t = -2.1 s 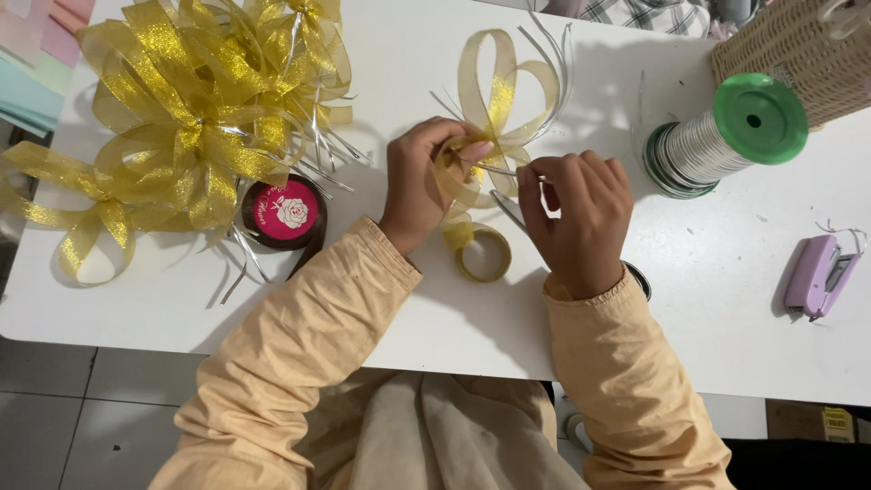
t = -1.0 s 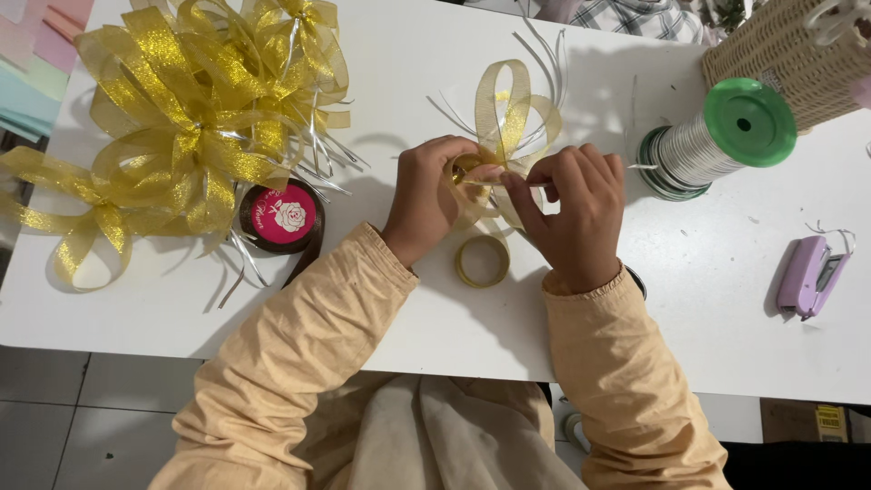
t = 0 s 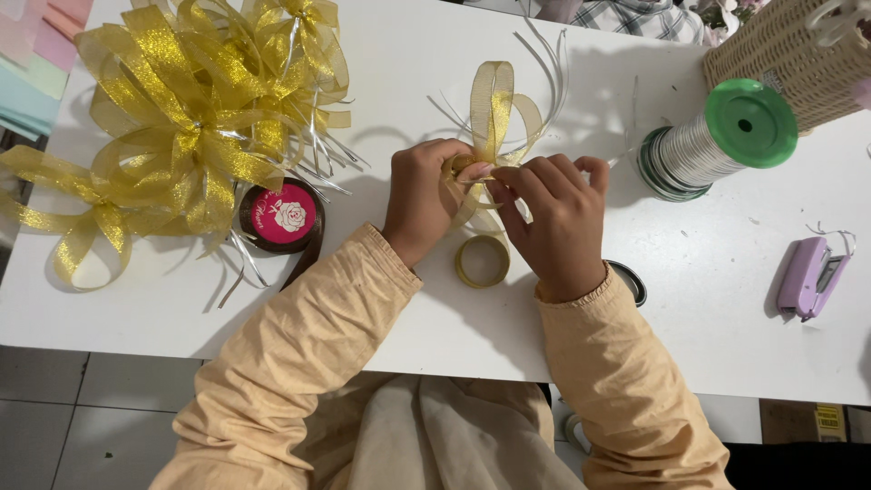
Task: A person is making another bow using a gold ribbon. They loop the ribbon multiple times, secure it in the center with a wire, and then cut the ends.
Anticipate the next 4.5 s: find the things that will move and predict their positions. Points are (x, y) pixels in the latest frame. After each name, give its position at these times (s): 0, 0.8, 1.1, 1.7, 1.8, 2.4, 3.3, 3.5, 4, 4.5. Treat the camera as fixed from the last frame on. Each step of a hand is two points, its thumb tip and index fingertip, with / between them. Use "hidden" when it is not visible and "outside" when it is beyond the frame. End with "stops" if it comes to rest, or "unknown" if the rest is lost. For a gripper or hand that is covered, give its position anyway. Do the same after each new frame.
gold ribbon bow: (490, 152) (496, 159) (511, 159) (496, 153) (489, 142) (503, 155) (500, 161) (504, 150) (494, 145) (506, 150)
silver wire piece: (487, 178) (488, 190) (489, 189) (492, 186) (497, 180) (508, 167) (517, 176) (515, 166) (513, 159) (529, 165)
left hand: (491, 164)/(476, 168) (496, 170)/(485, 177) (500, 183)/(499, 182) (495, 164)/(485, 168) (489, 153)/(476, 161) (511, 184)/(501, 172) (505, 181)/(496, 175) (496, 163)/(492, 158) (490, 146)/(487, 141) (508, 159)/(495, 171)
right hand: (494, 174)/(501, 184) (489, 192)/(495, 190) (497, 189)/(499, 189) (497, 187)/(501, 186) (509, 179)/(509, 188) (539, 158)/(545, 172) (512, 169)/(520, 181) (526, 159)/(531, 175) (520, 156)/(525, 164) (514, 164)/(523, 163)

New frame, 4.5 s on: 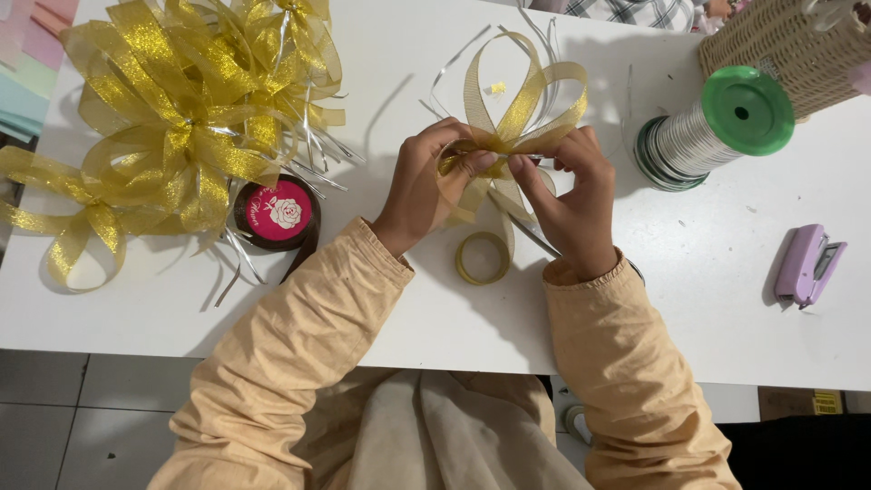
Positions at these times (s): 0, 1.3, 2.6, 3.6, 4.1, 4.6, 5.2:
gold ribbon bow: (501, 143) (483, 128) (484, 122) (500, 147) (484, 129) (485, 123) (487, 166)
silver wire piece: (524, 158) (508, 154) (521, 156) (547, 201) (514, 162) (512, 150) (513, 193)
left hand: (503, 152)/(490, 164) (468, 129)/(474, 139) (470, 124)/(473, 129) (486, 140)/(489, 144) (468, 123)/(473, 125) (476, 123)/(476, 127) (481, 173)/(483, 175)
right hand: (509, 157)/(518, 156) (523, 148)/(527, 153) (563, 158)/(559, 162) (506, 163)/(518, 156) (512, 184)/(515, 164) (548, 160)/(547, 166) (548, 195)/(546, 184)

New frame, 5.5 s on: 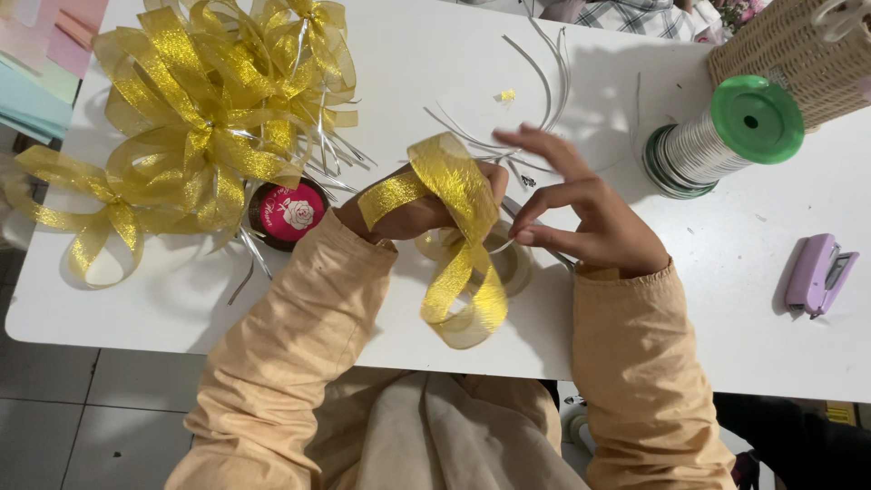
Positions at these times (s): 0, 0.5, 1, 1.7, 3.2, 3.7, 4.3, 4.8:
gold ribbon bow: (460, 225) (477, 197) (417, 147) (452, 182) (379, 153) (402, 154) (482, 192) (476, 192)
silver wire piece: (504, 246) (547, 197) (529, 153) (516, 192) (504, 134) (524, 124) (519, 161) (526, 180)
left hand: (493, 217)/(484, 215) (507, 198)/(504, 204) (430, 130)/(439, 118) (459, 157)/(489, 163) (355, 159)/(432, 121) (403, 156)/(440, 129) (499, 183)/(510, 174) (503, 198)/(514, 196)
right hand: (516, 244)/(512, 240) (572, 179)/(572, 179) (588, 142)/(582, 149) (594, 153)/(589, 112) (566, 157)/(554, 169) (596, 139)/(581, 161) (503, 197)/(505, 137) (515, 204)/(515, 168)

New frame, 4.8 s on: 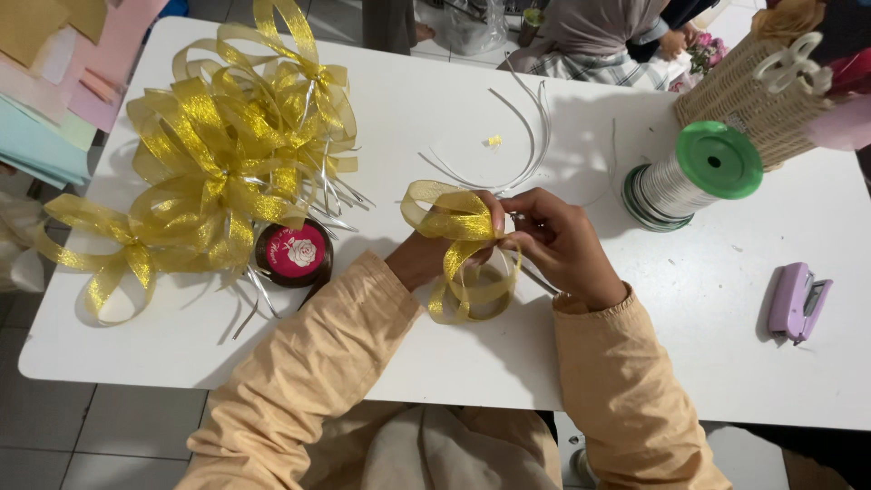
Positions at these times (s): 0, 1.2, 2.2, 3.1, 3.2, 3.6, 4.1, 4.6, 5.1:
gold ribbon bow: (465, 229) (471, 231) (530, 204) (509, 214) (513, 214) (512, 215) (507, 217) (500, 226) (476, 223)
silver wire piece: (510, 218) (507, 216) (476, 188) (480, 207) (481, 207) (495, 206) (543, 278) (537, 250) (508, 206)
left hand: (489, 234)/(499, 231) (496, 218)/(503, 212) (431, 149)/(428, 140) (502, 219)/(481, 210) (511, 219)/(485, 204) (509, 223)/(485, 177) (504, 230)/(506, 208) (505, 230)/(514, 216) (485, 222)/(484, 199)
right hand: (501, 240)/(501, 207) (503, 212)/(496, 204) (506, 198)/(524, 197) (504, 213)/(514, 217) (511, 214)/(523, 219) (511, 216)/(522, 216) (498, 222)/(515, 219) (520, 212)/(516, 214) (531, 205)/(530, 204)

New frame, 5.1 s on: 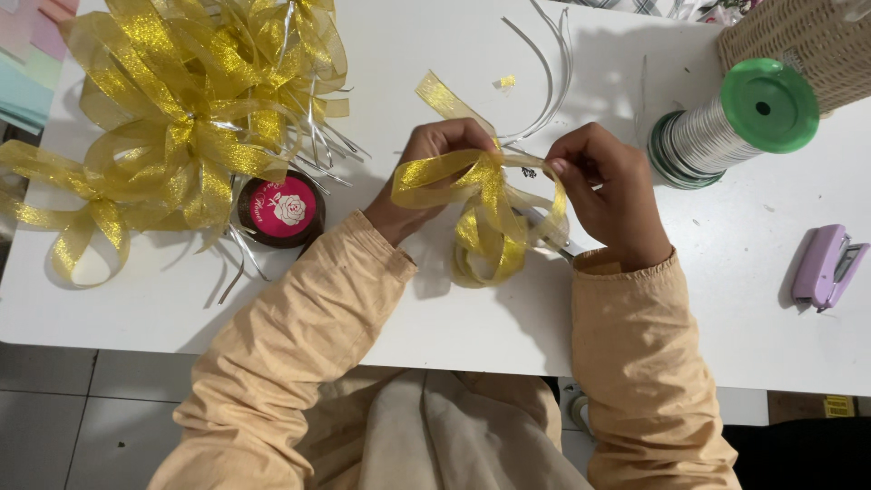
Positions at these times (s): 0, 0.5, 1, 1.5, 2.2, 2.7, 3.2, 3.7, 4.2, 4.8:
gold ribbon bow: (487, 180) (487, 175) (485, 174) (488, 174) (492, 170) (518, 233) (489, 178) (487, 164) (487, 167) (477, 205)
silver wire piece: (524, 159) (530, 150) (520, 152) (526, 157) hidden hidden hidden (626, 171) hidden hidden
left hand: (497, 180)/(497, 151) (500, 169)/(498, 147) (499, 171)/(491, 143) (499, 157)/(493, 168) (509, 173)/(515, 164) (531, 201)/(524, 210) (501, 171)/(495, 152) (487, 158)/(492, 147) (493, 178)/(502, 174) (473, 211)/(517, 202)
right hand: (551, 159)/(550, 157) (559, 143)/(556, 147) (533, 152)/(541, 158) (548, 146)/(553, 145) (518, 175)/(518, 173) (532, 202)/(532, 226) (507, 164)/(505, 159) (531, 158)/(521, 164) (513, 172)/(502, 185) (528, 202)/(511, 206)

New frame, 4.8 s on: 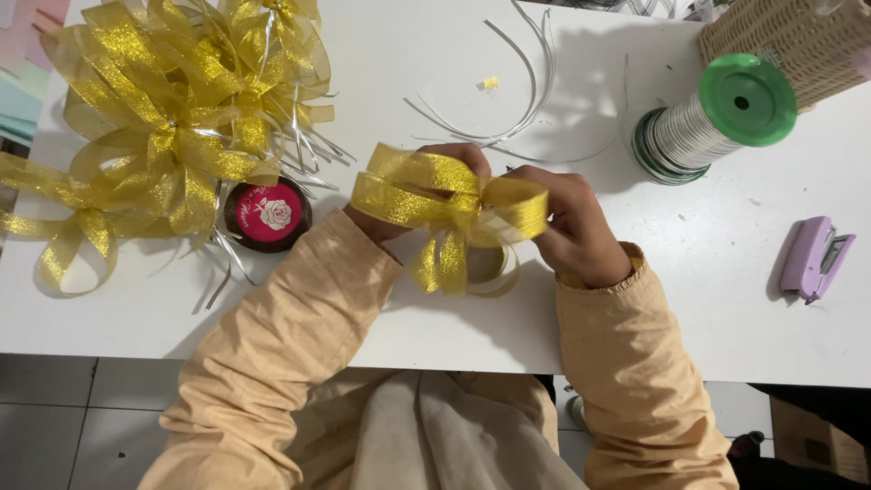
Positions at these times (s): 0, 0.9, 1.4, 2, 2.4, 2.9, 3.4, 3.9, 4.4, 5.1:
gold ribbon bow: (456, 204) (477, 192) (494, 217) (482, 153) (477, 150) (488, 199) (469, 152) (473, 166) (486, 177) (495, 152)
left hand: (452, 210)/(495, 201) (478, 201)/(473, 190) (491, 217)/(493, 196) (484, 168)/(488, 150) (486, 169)/(489, 145) (491, 209)/(489, 181) (475, 175)/(467, 144) (467, 172)/(461, 158) (482, 180)/(482, 165) (484, 159)/(481, 147)
right hand: (506, 200)/(490, 205) (498, 194)/(497, 205) (512, 205)/(501, 215) (481, 176)/(497, 158) (506, 157)/(496, 157) (505, 194)/(533, 222) (497, 165)/(497, 157) (501, 169)/(497, 179) (505, 178)/(508, 190) (512, 159)/(503, 151)

